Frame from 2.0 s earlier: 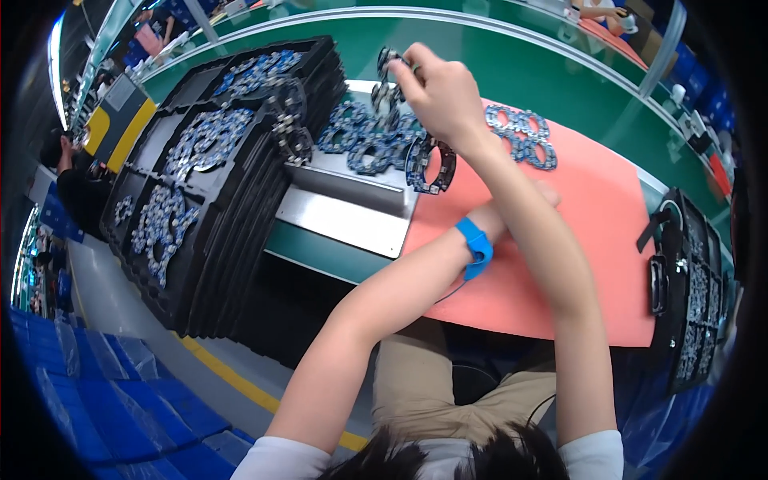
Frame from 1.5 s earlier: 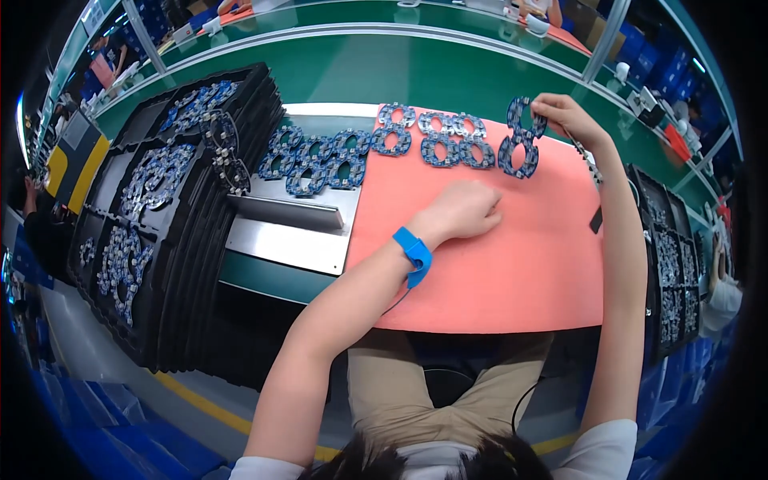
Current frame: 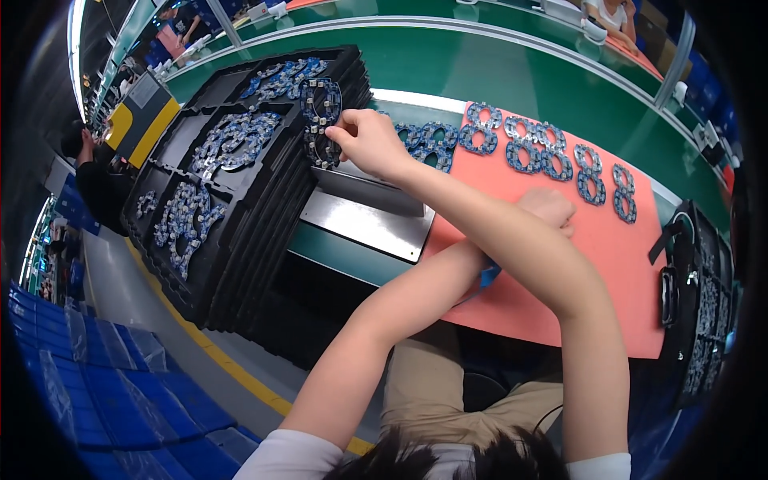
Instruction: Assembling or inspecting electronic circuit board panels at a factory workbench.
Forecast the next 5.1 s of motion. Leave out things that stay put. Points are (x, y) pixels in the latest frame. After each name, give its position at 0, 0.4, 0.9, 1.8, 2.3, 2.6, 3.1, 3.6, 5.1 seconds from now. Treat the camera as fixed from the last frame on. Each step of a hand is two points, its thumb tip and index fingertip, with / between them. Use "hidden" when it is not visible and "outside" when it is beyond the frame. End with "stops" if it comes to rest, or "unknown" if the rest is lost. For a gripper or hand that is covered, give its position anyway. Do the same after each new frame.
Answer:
blue figure-eight circuit board panel: (320, 122) (344, 113) (486, 122) (483, 156) (533, 114) (549, 122) (550, 135) (541, 125) (568, 186)
left hand: (565, 229)/(552, 224) (566, 229)/(554, 224) (574, 185)/(573, 197) (522, 121)/(539, 148) (558, 143)/(528, 101) (553, 143)/(532, 119) (554, 153)/(540, 136) (552, 151)/(537, 124) (580, 196)/(571, 209)
right hand: (329, 130)/(340, 138) (352, 117)/(359, 135) (535, 102)/(530, 120) (524, 142)/(520, 130) (550, 109)/(553, 103) (535, 117)/(541, 104) (424, 204)/(413, 188) (482, 199)/(475, 196) (528, 389)/(531, 383)

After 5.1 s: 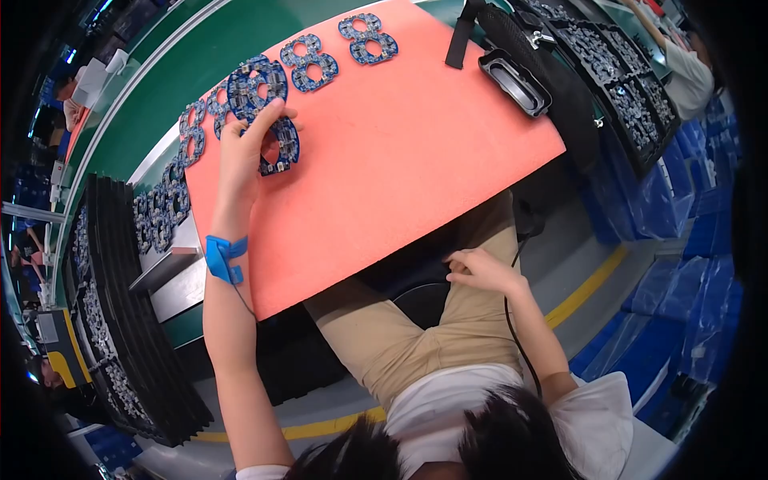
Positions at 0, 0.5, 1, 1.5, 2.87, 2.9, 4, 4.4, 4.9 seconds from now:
blue figure-eight circuit board panel: (265, 114) (308, 147) (302, 139) (308, 136) (319, 95) (306, 99) (273, 125) (273, 122) (303, 144)
left hand: (302, 99)/(315, 113) (325, 138)/(316, 154) (315, 130)/(297, 149) (318, 135)/(300, 153) (316, 112)/(302, 122) (315, 105)/(305, 108) (252, 94)/(270, 113) (248, 112)/(264, 115) (281, 121)/(289, 123)
right hand: (460, 273)/(462, 263) (309, 119)/(312, 90) (271, 90)/(309, 107) (272, 91)/(312, 111) (336, 50)/(320, 72) (334, 53)/(318, 75) (289, 93)/(293, 86) (274, 111)/(270, 83) outside

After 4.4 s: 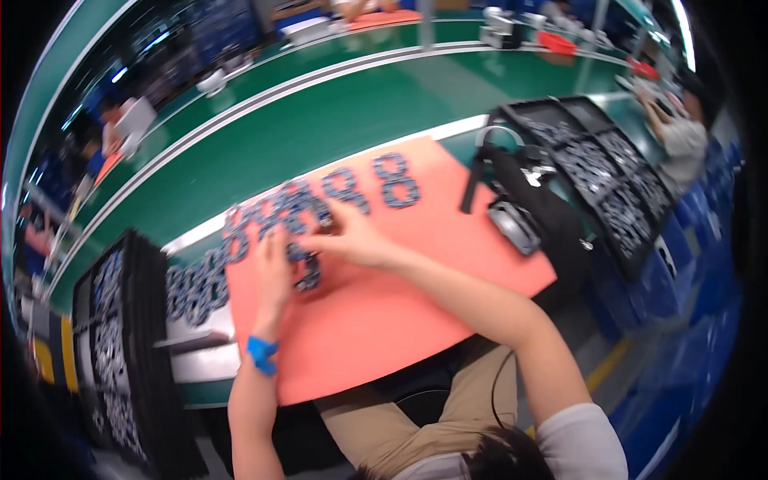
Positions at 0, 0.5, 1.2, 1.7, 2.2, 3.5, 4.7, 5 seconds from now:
blue figure-eight circuit board panel: (302, 246) (328, 270) (340, 282) (338, 285) (367, 277) (401, 279) (415, 263) (424, 284)
left hand: (280, 230)/(293, 234) (309, 247)/(317, 249) (322, 255)/(328, 260) (322, 259)/(326, 262) (383, 268)/(360, 258) (413, 263)/(404, 268) (414, 267)/(412, 246) (419, 277)/(417, 258)
right hand: (306, 241)/(303, 210) (503, 113)/(518, 116) (555, 110)/(560, 114) (560, 112)/(564, 112) (447, 229)/(440, 229) (620, 170)/(627, 174) (610, 177)/(614, 170) (537, 188)/(532, 182)

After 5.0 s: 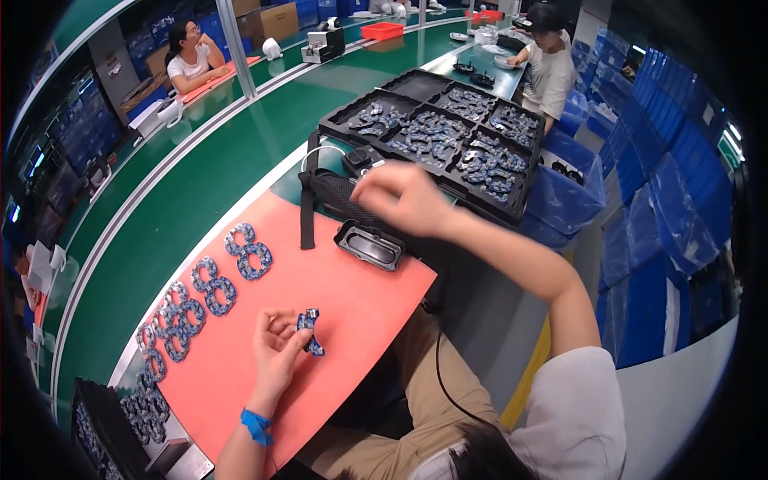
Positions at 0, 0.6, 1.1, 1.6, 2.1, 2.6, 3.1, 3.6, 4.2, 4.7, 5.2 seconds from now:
blue figure-eight circuit board panel: (310, 332) (420, 181) (512, 143) (511, 154) hidden hidden hidden hidden hidden hidden hidden
blue figure-eight circuit board panel: (247, 251) (247, 251) (247, 251) (247, 251) (247, 251) (247, 251) (257, 294) (273, 305) (274, 312) (283, 341) (284, 341)
left hand: (302, 328)/(292, 313) (301, 325)/(295, 320) (304, 329)/(296, 320) (306, 332)/(297, 322) (311, 333)/(306, 326) (310, 324)/(302, 316) (240, 299)/(248, 286) (240, 297)/(247, 294) (267, 300)/(267, 307) (275, 304)/(264, 307) (278, 307)/(270, 305)
right hand: (369, 195)/(363, 192) (441, 179)/(440, 175) (521, 140)/(524, 141) (519, 148)/(522, 148) (512, 142)/(511, 138) (318, 271)/(297, 255) (267, 319)/(263, 310) (256, 265)/(268, 269) (254, 248)/(257, 265) (294, 219)/(300, 227) (377, 134)/(400, 142)

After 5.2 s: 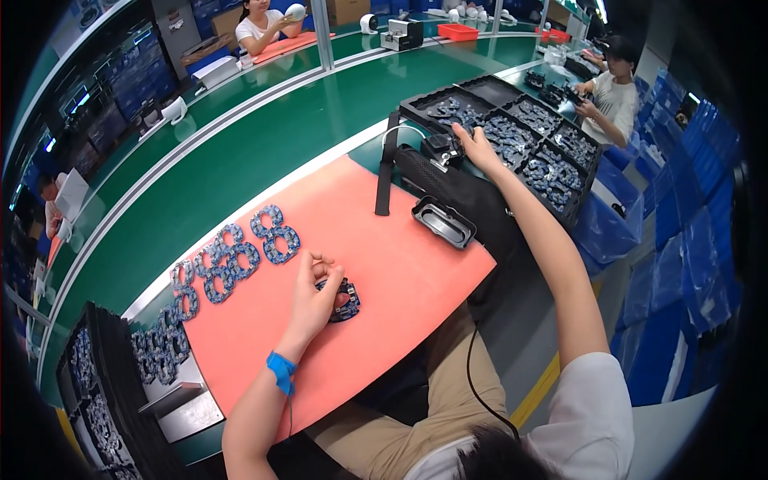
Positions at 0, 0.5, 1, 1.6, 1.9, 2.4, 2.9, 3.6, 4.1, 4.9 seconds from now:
left hand: (339, 266)/(329, 264) (339, 267)/(331, 265) (339, 266)/(332, 266) (353, 273)/(354, 258) (343, 269)/(350, 271) (330, 262)/(339, 270) (345, 281)/(340, 278) (357, 313)/(339, 281) (358, 314)/(336, 283) (359, 306)/(331, 287)
right hand: (452, 126)/(468, 139) (465, 123)/(484, 129) (473, 136)/(485, 150) (361, 232)/(364, 238) (356, 229)/(356, 245) (362, 264)/(366, 243) (392, 231)/(403, 220) (492, 114)/(501, 113) (476, 93)/(488, 98) (443, 93)/(440, 92)

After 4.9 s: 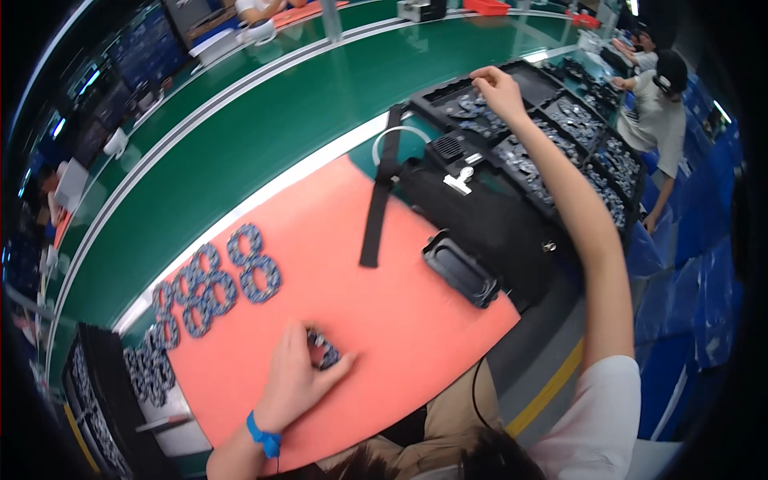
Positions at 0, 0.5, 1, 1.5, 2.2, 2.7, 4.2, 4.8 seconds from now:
blue figure-eight circuit board panel: (319, 349) (292, 342) (298, 343) (291, 329) (328, 326) (330, 326) (468, 114) hidden
left hand: (350, 356)/(318, 333) (314, 314)/(291, 321) (297, 307)/(288, 326) (303, 339)/(305, 305) (322, 340)/(329, 309) (323, 334)/(303, 304) (357, 351)/(354, 328) (363, 348)/(356, 323)
right hand: (476, 82)/(473, 80) (324, 358)/(315, 341) (326, 337)/(316, 306) (377, 181)/(380, 172) (452, 93)/(461, 75) (345, 314)/(328, 302) (462, 113)/(473, 113) (445, 101)/(443, 95)

